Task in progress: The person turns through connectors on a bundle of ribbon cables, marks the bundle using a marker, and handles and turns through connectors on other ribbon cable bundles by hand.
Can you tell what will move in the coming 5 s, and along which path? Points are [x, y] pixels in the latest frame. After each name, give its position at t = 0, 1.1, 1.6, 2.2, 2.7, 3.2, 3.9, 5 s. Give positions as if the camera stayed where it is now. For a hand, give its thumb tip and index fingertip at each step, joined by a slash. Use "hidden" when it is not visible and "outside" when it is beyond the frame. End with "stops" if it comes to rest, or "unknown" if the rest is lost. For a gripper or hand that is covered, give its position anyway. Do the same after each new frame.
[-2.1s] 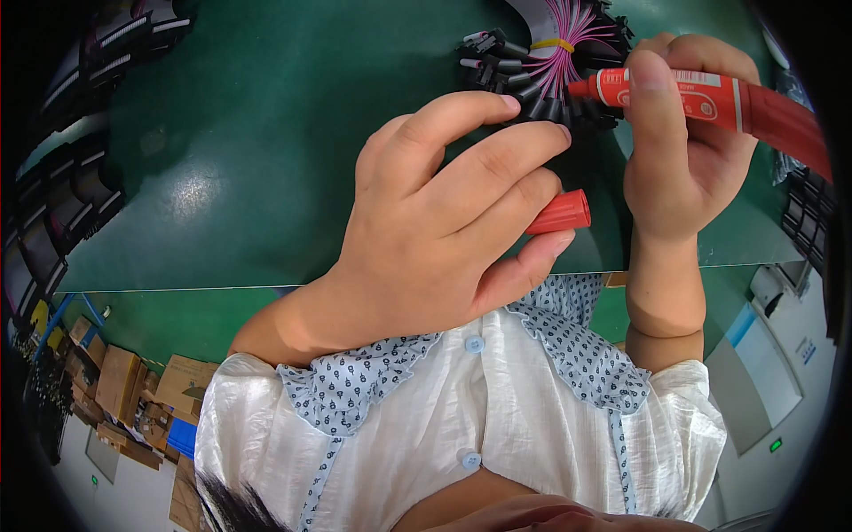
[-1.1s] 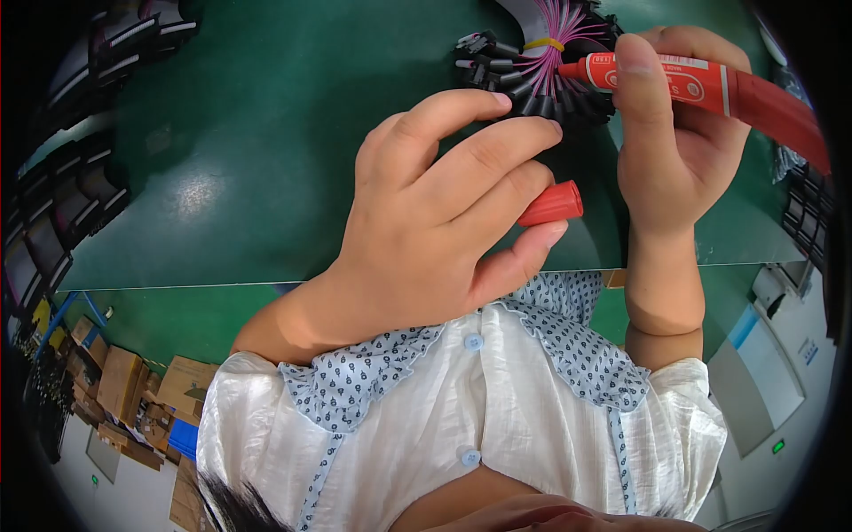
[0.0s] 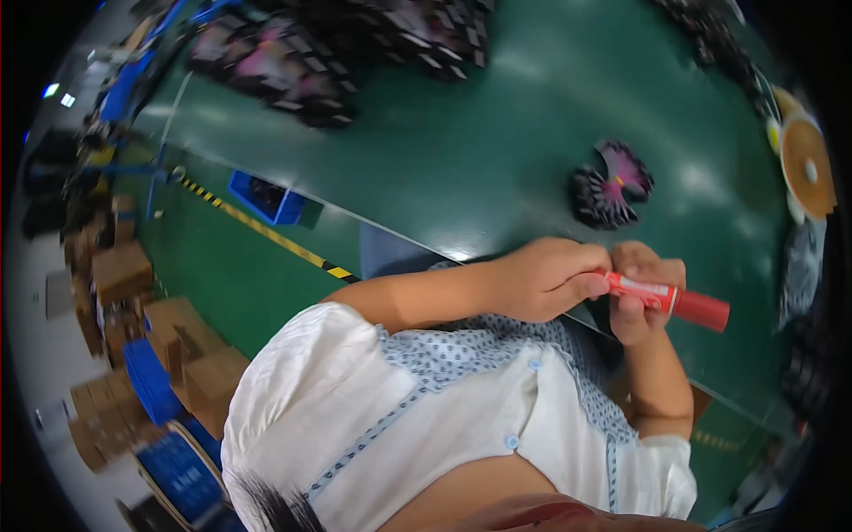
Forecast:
red marker: [662, 298] [280, 108] outside outside outside outside hidden hidden
red marker cap: [606, 282] [217, 93] hidden hidden hidden hidden hidden hidden
left hand: [606, 296]/[599, 285] [243, 97]/[216, 48] unknown
right hand: [615, 301]/[637, 272] [500, 257]/[499, 207] [533, 244]/[520, 223] [525, 248]/[513, 239] [525, 251]/[514, 241] [523, 254]/[513, 245] [522, 254]/[512, 246] [629, 236]/[660, 206]

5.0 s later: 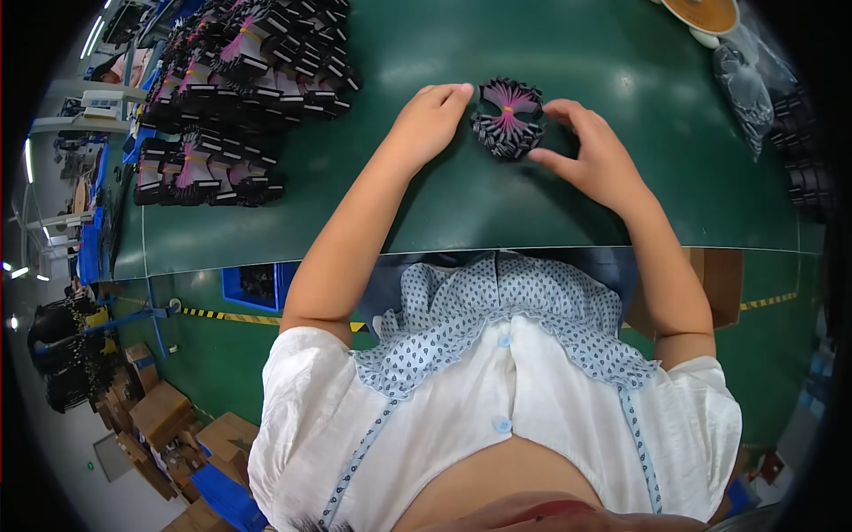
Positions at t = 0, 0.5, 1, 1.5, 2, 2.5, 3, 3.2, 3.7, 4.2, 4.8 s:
ribbon cable bundle with yellow band: [509, 116] [473, 52] [487, 52] [499, 48] [500, 49] [505, 53] [518, 63] [517, 82] [645, 68] [694, 66] [695, 71]
left hand: [468, 91]/[464, 92] [465, 48]/[440, 30] [469, 47]/[433, 17] [445, 49]/[431, 15] [459, 48]/[434, 19] [466, 54]/[439, 18] [486, 66]/[471, 40] [508, 85]/[509, 73] [538, 117]/[546, 89] [532, 111]/[542, 93] [510, 83]/[513, 63]
right hand: [540, 150]/[552, 109] [502, 83]/[515, 29] [518, 84]/[525, 31] [528, 79]/[534, 27] [528, 72]/[529, 26] [537, 62]/[526, 27] [529, 76]/[547, 32] [535, 87]/[552, 59] [644, 75]/[672, 68] [685, 75]/[714, 69] [342, 113]/[283, 84]

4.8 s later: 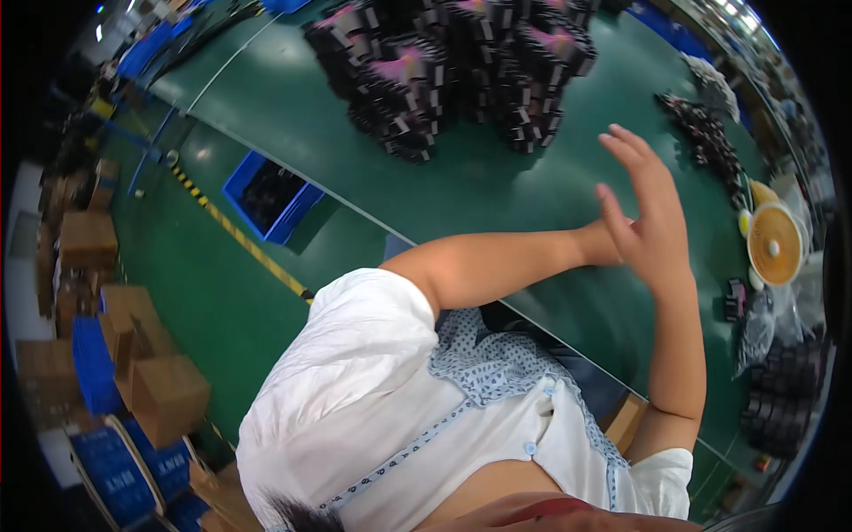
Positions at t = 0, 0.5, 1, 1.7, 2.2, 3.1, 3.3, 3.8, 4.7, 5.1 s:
ribbon cable bundle with yellow band: [405, 69] [402, 67] [440, 72] [664, 306] [661, 302] [621, 253] [582, 222] [650, 227] [658, 236] [668, 238]
stack of ribbon cable bundles: [403, 113] [403, 113] [403, 113] [405, 111] [456, 150] [486, 156] [507, 177] [615, 196] stops
stack of ribbon cable bundles: [343, 51] [343, 51] [343, 51] [343, 51] [343, 51] [343, 51] [343, 51] [343, 51] [370, 69] [415, 74]
left hand: [656, 245]/[664, 232] [638, 248]/[645, 250] [631, 247]/[639, 244] [425, 149]/[368, 125] [473, 204]/[407, 155] [488, 208]/[439, 127] [506, 233]/[463, 140] [596, 246]/[585, 157] [404, 116]/[338, 75] [463, 135]/[374, 94]
right hand: [606, 191]/[608, 138] [392, 116]/[410, 52] [403, 113]/[448, 56] [659, 333]/[668, 300] [654, 324]/[665, 294] [608, 283]/[625, 253] [570, 249]/[586, 223] [648, 238]/[655, 218] [666, 247]/[665, 227] [672, 253]/[674, 230]

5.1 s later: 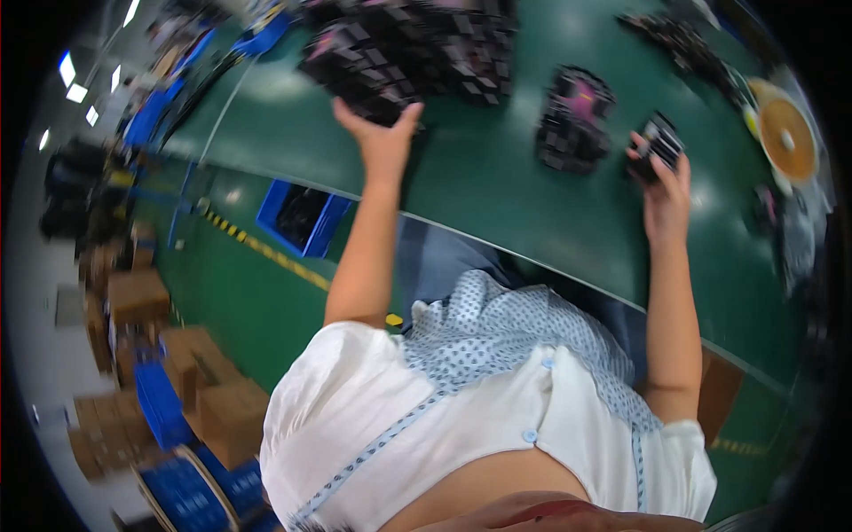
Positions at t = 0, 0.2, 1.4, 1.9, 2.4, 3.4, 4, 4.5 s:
ribbon cable bundle with yellow band: [655, 146] [667, 149] [650, 148] [650, 149] [650, 151] [647, 160] [642, 164] [639, 163]
stack of ribbon cable bundles: [359, 73] [379, 85] stops
left hand: [418, 108]/[335, 100] [399, 104]/[331, 112] [630, 135]/[638, 121] [631, 135]/[638, 126] [634, 139]/[640, 128] [638, 162]/[636, 130] [637, 161]/[625, 116] [635, 155]/[622, 117]
right hand: [656, 156]/[656, 134] [670, 157]/[665, 134] [678, 152]/[643, 138] [668, 160]/[644, 145] [660, 164]/[639, 145] [665, 160]/[638, 143] [670, 163]/[639, 145] [647, 182]/[639, 153]

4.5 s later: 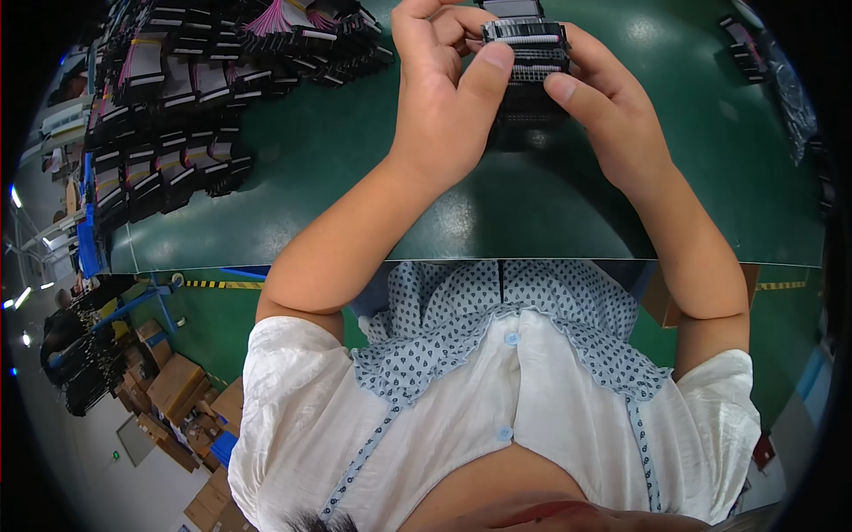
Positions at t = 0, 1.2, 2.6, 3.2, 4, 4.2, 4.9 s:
ribbon cable bundle with yellow band: [524, 56] [573, 24] [539, 47] [525, 77] [547, 74] [557, 56] [564, 60]
left hand: [500, 52]/outside [542, 94]/[541, 64] [537, 99]/outside [500, 140]/outside [448, 33]/outside [459, 13]/outside [455, 36]/[464, 20]
right hand: [555, 82]/[522, 33] [638, 45]/[560, 26] [591, 79]/[520, 67] [556, 164]/[500, 81] [662, 84]/[538, 82] [665, 28]/[597, 78] [655, 21]/[620, 89]

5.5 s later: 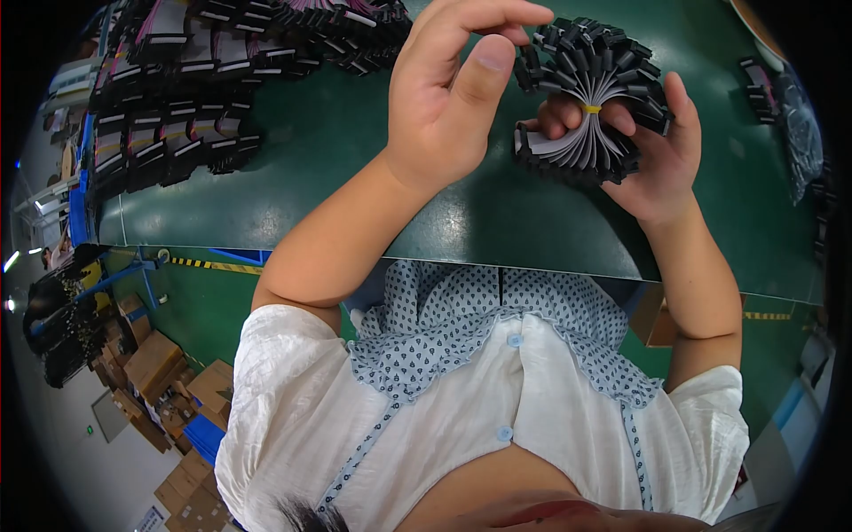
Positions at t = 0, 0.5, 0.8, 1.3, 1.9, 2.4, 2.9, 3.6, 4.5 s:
ribbon cable bundle with yellow band: [591, 106] [573, 122] [566, 131] [559, 149] [560, 155] [550, 145] [564, 151] [624, 72] [616, 84]
left hand: [506, 54]/[518, 25] [482, 41]/[520, 28] [497, 57]/[525, 38] [483, 92]/[525, 61] [478, 88]/[530, 39] [453, 70]/[515, 31] [472, 125]/[541, 53] [552, 80]/[566, 61] [575, 128]/[575, 60]
right hand: [678, 67]/[643, 138] [650, 65]/[619, 141] [637, 67]/[606, 144] [621, 64]/[578, 134] [622, 70]/[565, 126] [619, 70]/[578, 152] [637, 85]/[587, 153] [701, 55]/[664, 81] [694, 55]/[662, 84]

